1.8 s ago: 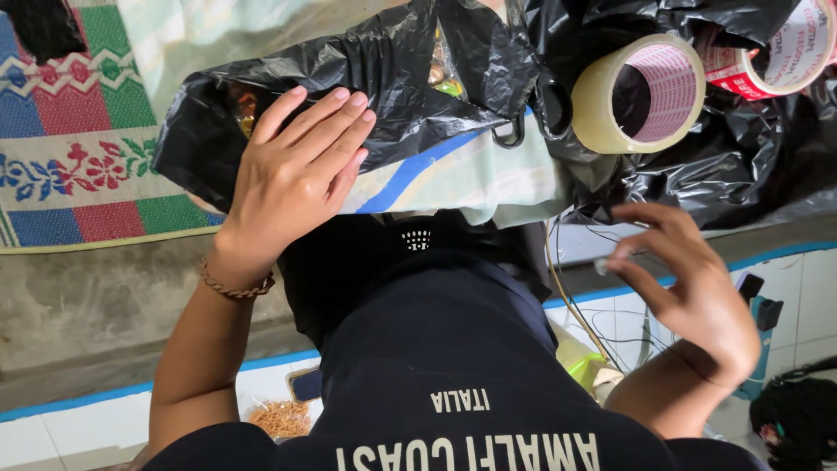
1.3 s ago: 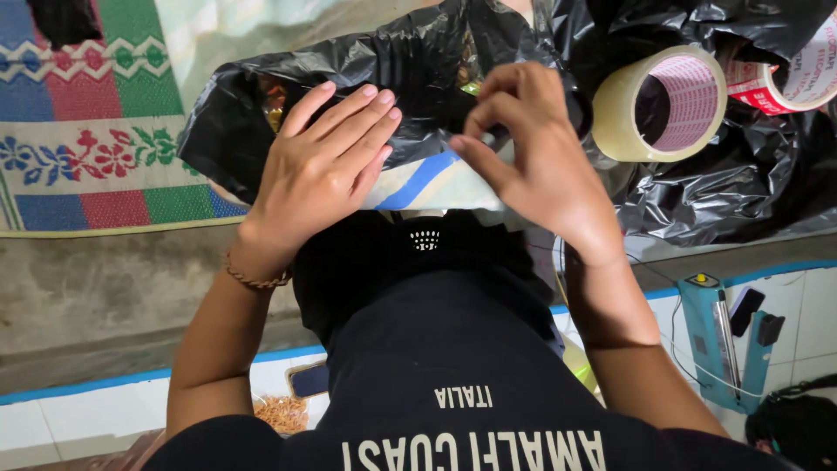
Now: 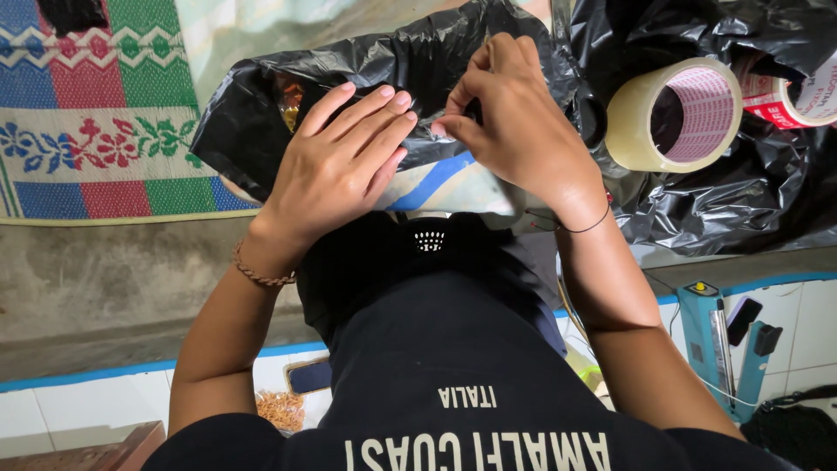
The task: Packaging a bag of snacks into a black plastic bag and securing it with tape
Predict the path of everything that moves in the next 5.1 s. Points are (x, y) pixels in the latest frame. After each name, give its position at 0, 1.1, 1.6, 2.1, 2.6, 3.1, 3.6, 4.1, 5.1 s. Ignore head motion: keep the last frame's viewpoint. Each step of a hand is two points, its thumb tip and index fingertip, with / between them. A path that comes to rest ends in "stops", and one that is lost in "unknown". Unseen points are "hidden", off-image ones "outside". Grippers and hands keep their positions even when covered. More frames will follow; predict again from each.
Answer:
strip of clear tape: (442, 126) (443, 122) (453, 118) (458, 118) (469, 124) (477, 116) (483, 133) hidden hidden
left hand: (400, 142)/(414, 116) (397, 141)/(420, 130) (388, 143)/(418, 128) (397, 134)/(418, 127) (392, 138)/(419, 128) (391, 136)/(420, 128) (396, 129)/(417, 132) (481, 104)/(496, 115) (524, 119)/(490, 115)
right hand: (436, 125)/(454, 120) (441, 118)/(453, 111) (469, 110)/(455, 111) (469, 101)/(453, 100) (469, 130)/(473, 107) (495, 122)/(484, 107) (492, 138)/(516, 71) (484, 147)/(516, 104) (475, 151)/(527, 103)

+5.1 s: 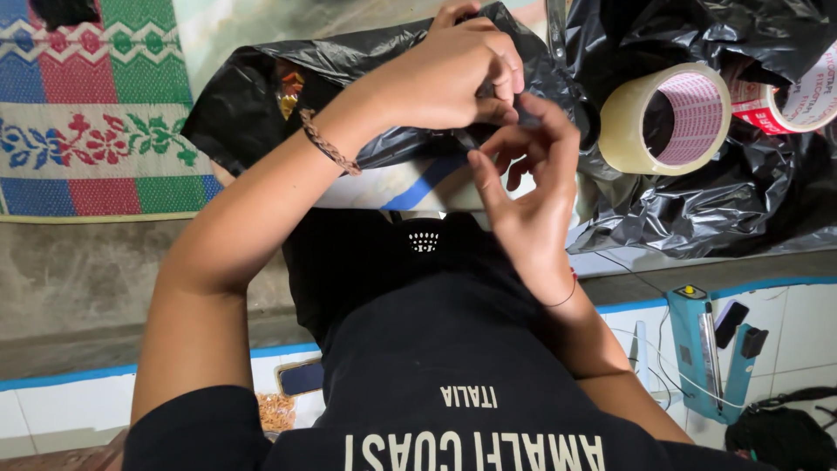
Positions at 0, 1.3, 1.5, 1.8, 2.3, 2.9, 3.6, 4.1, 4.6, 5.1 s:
strip of clear tape: hidden (459, 126) (460, 126) (459, 127) (480, 130) (490, 133) stops
left hand: (520, 121)/(487, 116) (413, 147)/(440, 74) (416, 144)/(463, 103) (411, 149)/(456, 108) (431, 138)/(451, 108) (477, 126)/(488, 140) (478, 132)/(499, 137) (481, 126)/(488, 144) (471, 108)/(493, 135) (458, 104)/(491, 136)
right hand: (473, 151)/(525, 104) (468, 120)/(533, 38) (466, 120)/(531, 37) (467, 122)/(524, 45) (502, 133)/(542, 50) (552, 121)/(595, 55) (504, 135)/(509, 118) (509, 134)/(506, 119) (596, 155)/(608, 120) (533, 143)/(595, 93)

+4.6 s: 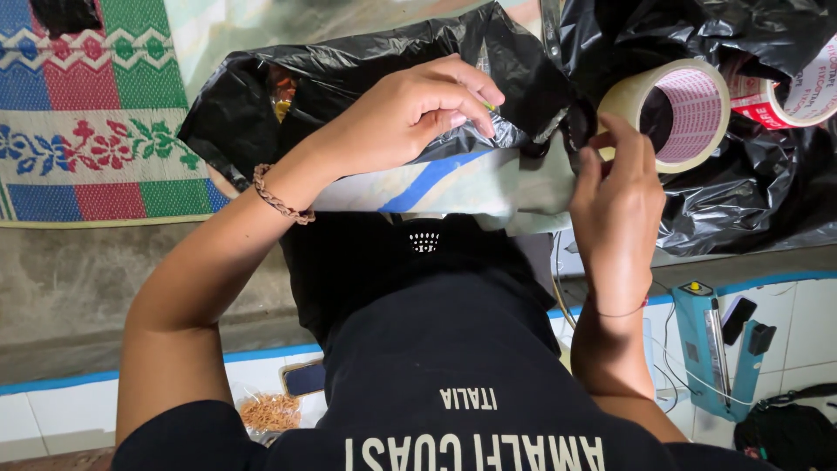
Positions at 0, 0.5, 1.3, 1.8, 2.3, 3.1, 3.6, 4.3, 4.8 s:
black-handled scissors: (557, 73) (556, 84) (560, 122) (578, 164) (572, 244) (495, 200) (492, 195) (489, 190) (488, 188)
strip of clear tape: (489, 128) (490, 132) (488, 133) (489, 131) (488, 129) (485, 111) (484, 108) (484, 99) (484, 98)
left hand: (465, 108)/(488, 136) (452, 104)/(486, 136) (449, 106)/(484, 136) (453, 105)/(491, 131) (482, 117)/(497, 130) (489, 96)/(498, 131) (489, 95)/(495, 135) (490, 103)/(494, 138) (489, 104)/(493, 140)
right hand: (593, 153)/(605, 118) (531, 142)/(592, 91) (523, 190)/(586, 149) (566, 209)/(582, 173) (561, 308)/(578, 265) (478, 248)/(505, 210) (476, 241)/(502, 206) (472, 236)/(498, 199) (469, 235)/(498, 196)

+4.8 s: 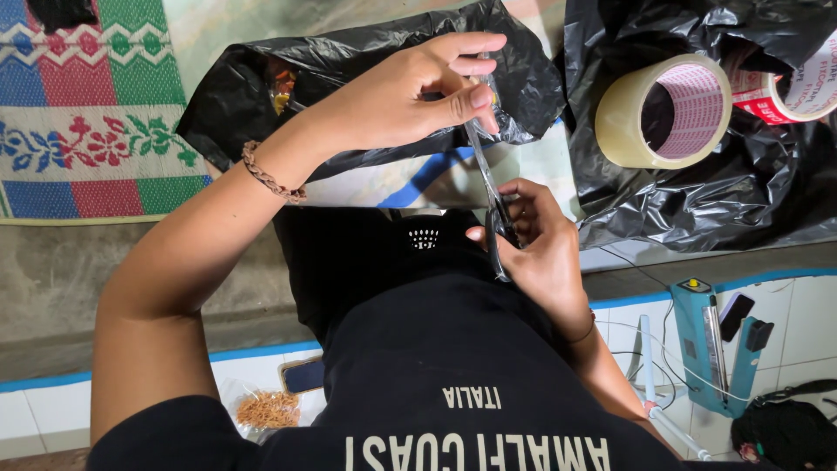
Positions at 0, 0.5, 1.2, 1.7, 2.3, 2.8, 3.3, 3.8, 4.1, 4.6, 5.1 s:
left hand: (490, 98)/(494, 135) (486, 123)/(494, 125) (486, 123)/(491, 128) (488, 110)/(501, 113) (490, 83)/(500, 125) (489, 82)/(501, 125) (490, 86)/(500, 126) (488, 109)/(494, 125) (485, 78)/(503, 122) (482, 75)/(498, 126) (480, 74)/(497, 129)
right hand: (469, 231)/(499, 192) (468, 229)/(500, 186) (468, 225)/(499, 184) (476, 256)/(516, 196) (473, 245)/(512, 189) (473, 242)/(511, 185) (470, 242)/(510, 182) (474, 255)/(517, 189) (479, 264)/(515, 201) (467, 246)/(507, 187) (465, 244)/(509, 181)

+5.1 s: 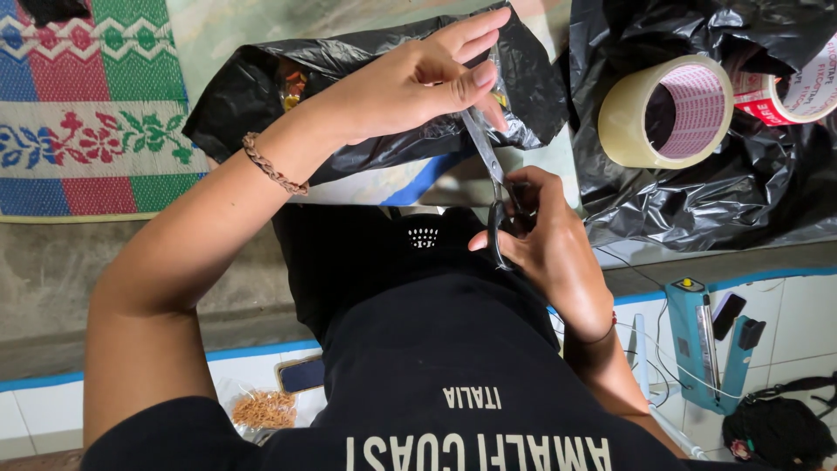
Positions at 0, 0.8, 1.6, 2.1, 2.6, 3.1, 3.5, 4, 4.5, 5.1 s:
black-handled scissors: (496, 173) (537, 164) (560, 105) (553, 66) stops
strip of clear tape: (496, 79) (498, 63) (498, 91) (487, 167) (490, 183) (487, 216) (482, 216) (486, 204) (490, 205) (469, 195)
left hand: (492, 74)/(505, 128) (486, 99)/(510, 28) (466, 122)/(499, 110) (467, 178)/(496, 162) (479, 195)/(492, 190) (479, 218)/(495, 197) (475, 212)/(481, 196) (476, 202)/(480, 180) (481, 209)/(486, 207) (454, 190)/(460, 183)
right hand: (471, 243)/(513, 180) (508, 237)/(557, 186) (553, 177)/(588, 130) (553, 127)/(576, 98) (499, 186)/(497, 175) (508, 211)/(497, 215) (488, 215)/(485, 209) (504, 197)/(497, 202) (506, 203)/(518, 153) (483, 216)/(493, 170)

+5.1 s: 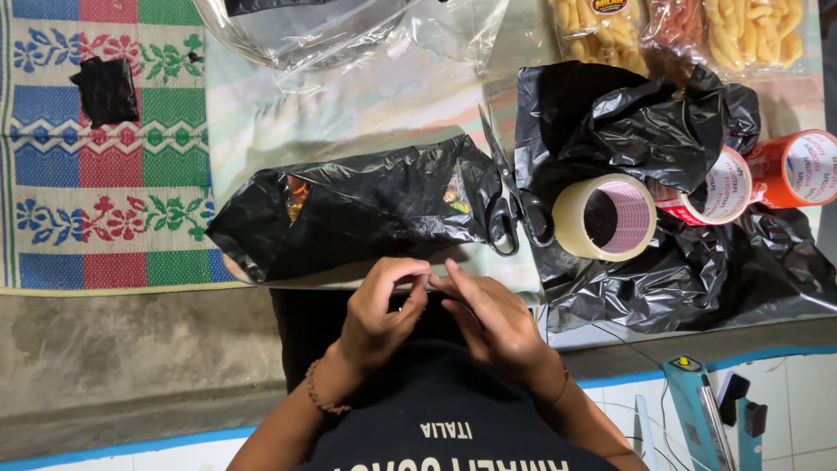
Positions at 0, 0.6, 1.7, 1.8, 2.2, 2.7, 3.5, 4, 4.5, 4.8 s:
black plastic-wrapped snack package: (358, 209) (358, 209) (358, 209) (358, 209) (356, 206) (362, 205) (381, 200) stops
strip of clear tape: (433, 279) (444, 304) hidden hidden hidden hidden hidden hidden hidden hidden
left hand: (423, 273)/(427, 268) (439, 299)/(429, 287) (322, 259)/(337, 266) (255, 244)/(262, 238) (219, 228)/(206, 217) (218, 217)/(207, 225) (343, 192)/(334, 198) (356, 194)/(349, 196) (371, 214)/(315, 169) (356, 232)/(308, 177)
right hand: (443, 296)/(447, 260) (444, 308)/(451, 278) (521, 236)/(509, 217) (526, 230)/(520, 210) (539, 222)/(530, 220) (506, 218)/(504, 223) (396, 255)/(380, 210) (397, 257)/(379, 210) (395, 257)/(383, 202) (374, 253)/(348, 201)

